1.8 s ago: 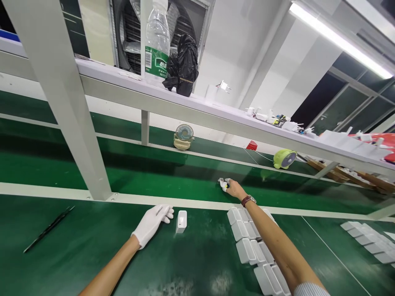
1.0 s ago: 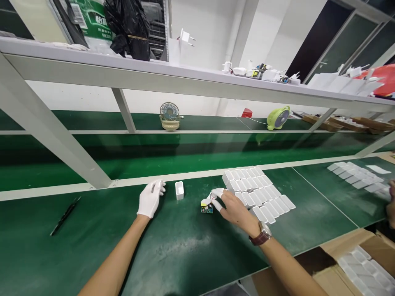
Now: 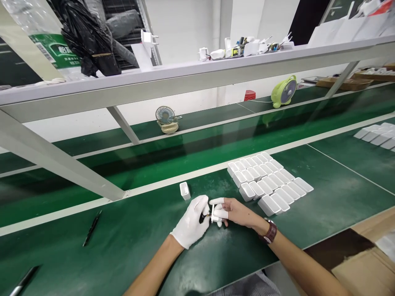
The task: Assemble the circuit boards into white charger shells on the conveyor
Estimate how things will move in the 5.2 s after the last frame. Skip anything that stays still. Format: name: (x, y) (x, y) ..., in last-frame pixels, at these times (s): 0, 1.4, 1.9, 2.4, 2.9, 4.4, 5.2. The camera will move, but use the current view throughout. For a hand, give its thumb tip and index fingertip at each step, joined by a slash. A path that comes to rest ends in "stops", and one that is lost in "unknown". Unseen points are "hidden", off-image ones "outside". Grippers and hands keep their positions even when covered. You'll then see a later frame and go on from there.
circuit board with white plug cap: (213, 214) (196, 196) (195, 202) (194, 203) stops
white charger shell: (185, 191) (190, 204) (190, 207) stops
left hand: (205, 216)/(209, 199) (190, 211)/(189, 194) (191, 212)/(190, 193) (192, 213)/(190, 195) (192, 214)/(191, 195) (193, 214)/(190, 196) (193, 215)/(192, 198)
right hand: (215, 213)/(209, 207) (208, 202)/(201, 188) (206, 207)/(197, 195) (206, 208)/(196, 196) (205, 209)/(196, 197) stops

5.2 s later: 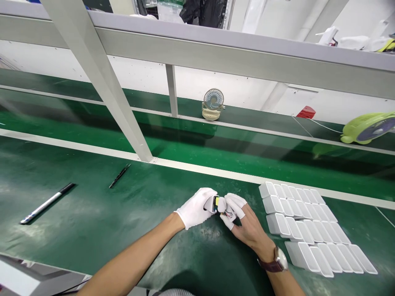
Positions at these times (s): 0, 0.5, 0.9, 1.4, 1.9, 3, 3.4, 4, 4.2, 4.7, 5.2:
circuit board with white plug cap: (219, 204) (219, 204) (218, 204) (219, 206) (216, 200) (207, 194) (206, 193) (210, 190) (206, 195) stops
left hand: (210, 211)/(218, 195) (211, 210)/(217, 194) (213, 211)/(218, 194) (213, 213)/(219, 192) (212, 203)/(220, 192) (213, 197)/(211, 186) (213, 200)/(211, 184) (199, 190)/(202, 177) (212, 206)/(210, 183) (212, 211)/(207, 177) (213, 208)/(204, 176)
right hand: (228, 216)/(227, 200) (227, 215)/(226, 201) (226, 215)/(226, 201) (220, 219)/(224, 199) (227, 211)/(223, 198) (223, 212)/(217, 202) (221, 211)/(215, 200) (223, 209)/(218, 199) (216, 212)/(209, 203) (223, 211)/(221, 201) (222, 213)/(219, 201)

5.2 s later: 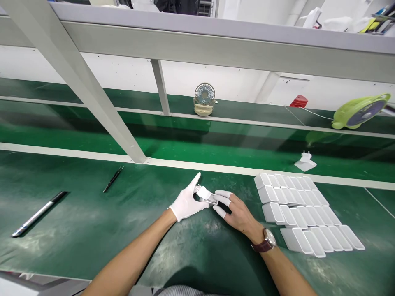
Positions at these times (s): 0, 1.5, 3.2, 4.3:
circuit board with white plug cap: (203, 192) (212, 202) (104, 130) (104, 130)
white charger shell: (211, 199) (211, 208) (112, 132) (112, 132)
white charger shell: (273, 213) (273, 213) (273, 213) (247, 193)
left hand: (209, 204)/(198, 173) (214, 209)/(212, 188) (183, 155)/(175, 149) (250, 198)/(244, 197)
right hand: (218, 207)/(214, 196) (220, 197)/(211, 195) (218, 198)/(215, 189) (209, 214)/(207, 210)

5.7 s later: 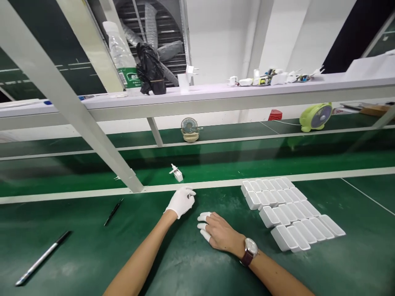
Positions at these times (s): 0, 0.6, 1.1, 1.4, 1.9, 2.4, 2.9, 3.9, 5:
white charger shell: (190, 195) (191, 200) (194, 207) (194, 207) (193, 208) (192, 212) (184, 199) (185, 197) (182, 200)
left hand: (194, 196)/(197, 194) (193, 205)/(190, 192) (196, 214)/(197, 194) (199, 211)/(198, 197) (198, 217)/(197, 198) (197, 223)/(197, 204) (187, 202)/(187, 188) (190, 201)/(185, 187) (186, 206)/(181, 189)
right hand: (204, 232)/(199, 227) (200, 231)/(198, 229) (204, 231)/(198, 228) (204, 231)/(199, 228) (204, 231)/(199, 229) (203, 231)/(200, 229) (203, 231)/(199, 228) (203, 231)/(198, 228) (210, 212)/(205, 205)

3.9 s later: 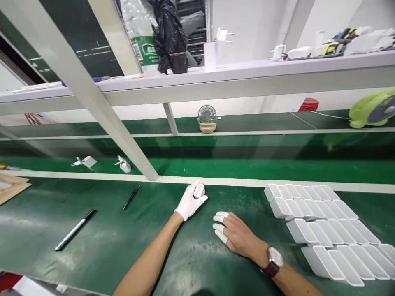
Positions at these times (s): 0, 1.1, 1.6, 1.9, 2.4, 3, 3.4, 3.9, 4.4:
left hand: (205, 196)/(200, 181) (201, 202)/(196, 182) (202, 200)/(199, 186) (205, 201)/(200, 189) (204, 207)/(203, 189) (199, 196)/(196, 181) (198, 196)/(197, 182) (199, 196)/(196, 182) (196, 193)/(193, 181)
right hand: (219, 231)/(213, 227) (227, 211)/(221, 203) (226, 226)/(218, 221) (224, 230)/(216, 226) (224, 230)/(215, 224) (223, 230)/(216, 224) (221, 230)/(215, 225) (216, 235)/(211, 229) (213, 245)/(208, 231)

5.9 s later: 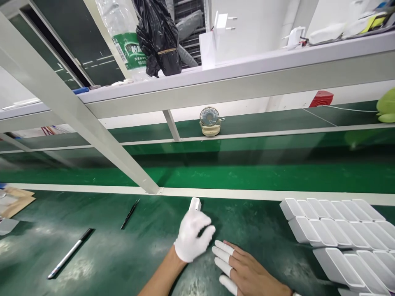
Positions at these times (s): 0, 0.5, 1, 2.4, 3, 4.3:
circuit board with white plug cap: hidden outside outside outside outside (283, 177)
left hand: (211, 228)/(209, 225) (225, 242)/(220, 249) (225, 240)/(220, 249) (224, 232)/(227, 241) (225, 233)/(228, 240) (205, 205)/(193, 188)
right hand: (223, 275)/(216, 266) (222, 276)/(225, 269) (221, 270)/(218, 264) (227, 271)/(216, 260) (226, 272)/(215, 258) (278, 179)/(279, 170)

